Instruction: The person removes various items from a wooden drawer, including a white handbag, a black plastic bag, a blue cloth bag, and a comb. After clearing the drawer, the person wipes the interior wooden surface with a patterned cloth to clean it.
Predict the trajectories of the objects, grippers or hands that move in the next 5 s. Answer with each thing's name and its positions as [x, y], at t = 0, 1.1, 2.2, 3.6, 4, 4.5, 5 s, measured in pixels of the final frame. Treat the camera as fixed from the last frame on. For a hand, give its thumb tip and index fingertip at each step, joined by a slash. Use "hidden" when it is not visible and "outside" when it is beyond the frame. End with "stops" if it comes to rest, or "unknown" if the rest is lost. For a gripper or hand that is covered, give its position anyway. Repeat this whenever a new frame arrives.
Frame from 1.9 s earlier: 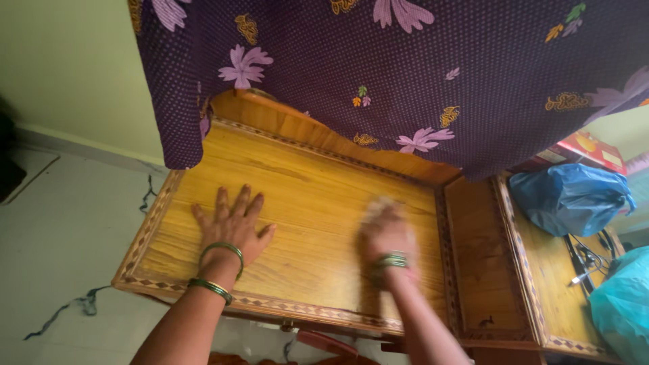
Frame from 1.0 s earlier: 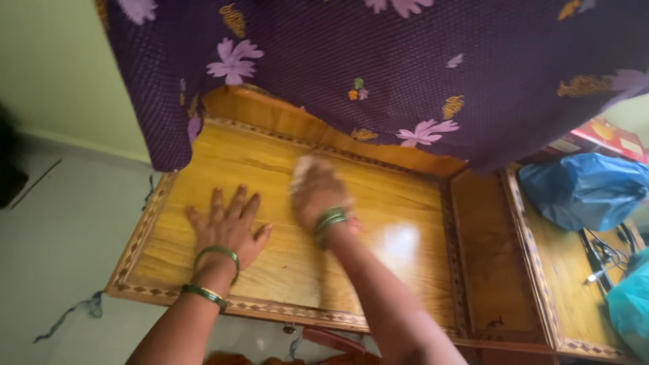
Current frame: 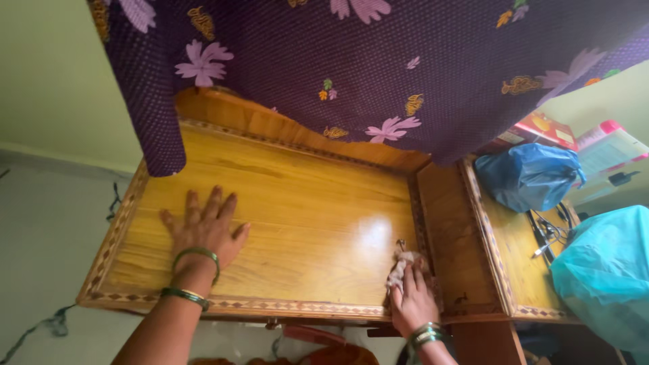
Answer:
beige and pink patterned cloth: [406, 272] [290, 231] [318, 176] [301, 194] [252, 151] [190, 149] [193, 149]
left hand: [248, 225]/[231, 195] [246, 223]/[231, 192] [244, 219]/[228, 189] [329, 215]/[330, 188] [265, 185]/[281, 147] [200, 162]/[198, 130] [202, 154]/[193, 131]
right hand: [393, 287]/[408, 264] [282, 239]/[289, 207] [297, 182]/[306, 157] [345, 237]/[359, 210] stops

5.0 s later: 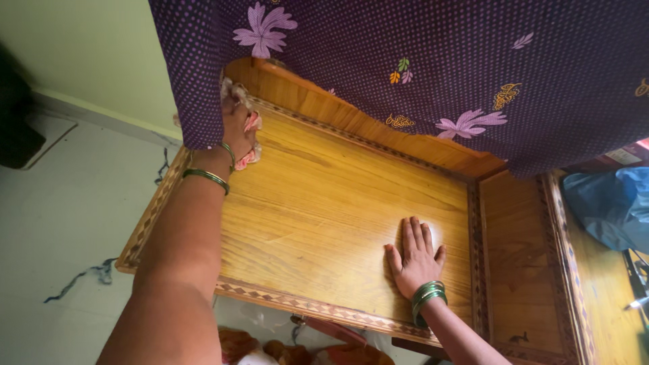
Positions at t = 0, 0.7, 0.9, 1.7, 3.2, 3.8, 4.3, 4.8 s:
beige and pink patterned cloth: [239, 122] [269, 130] [319, 157] [178, 221] [259, 281] [380, 266] [179, 229] [199, 255]
left hand: [248, 129]/[242, 103] [295, 157]/[296, 118] [329, 202]/[348, 162] [201, 232]/[202, 202] [284, 298]/[285, 280] [399, 275]/[401, 260] [204, 229]/[197, 200] [229, 257]/[219, 233]
right hand: [389, 245]/[408, 218] [390, 246]/[408, 218] [392, 246]/[407, 219] [415, 275]/[417, 250] [449, 317]/[464, 291] [451, 316]/[462, 292] [447, 314]/[460, 289] [446, 314]/[459, 290]

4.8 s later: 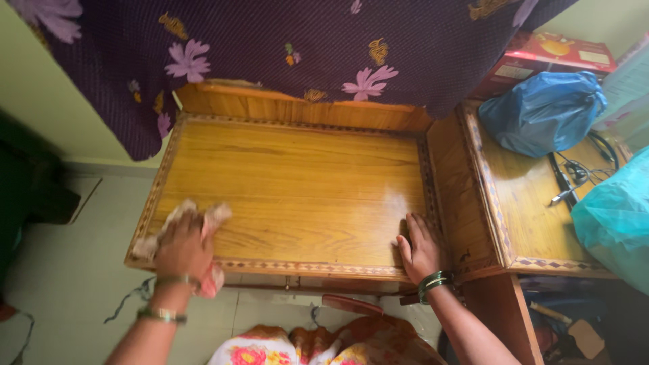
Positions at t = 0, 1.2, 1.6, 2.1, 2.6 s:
beige and pink patterned cloth: [188, 235] [313, 193] [312, 200] [316, 204] [388, 211]
left hand: [210, 232]/[200, 217] [313, 212]/[322, 189] [315, 230]/[334, 201] [339, 215]/[337, 200] [409, 230]/[412, 216]
right hand: [400, 237]/[409, 214] [401, 238]/[411, 216] [401, 238]/[410, 216] [403, 238]/[414, 216] [408, 241]/[425, 215]

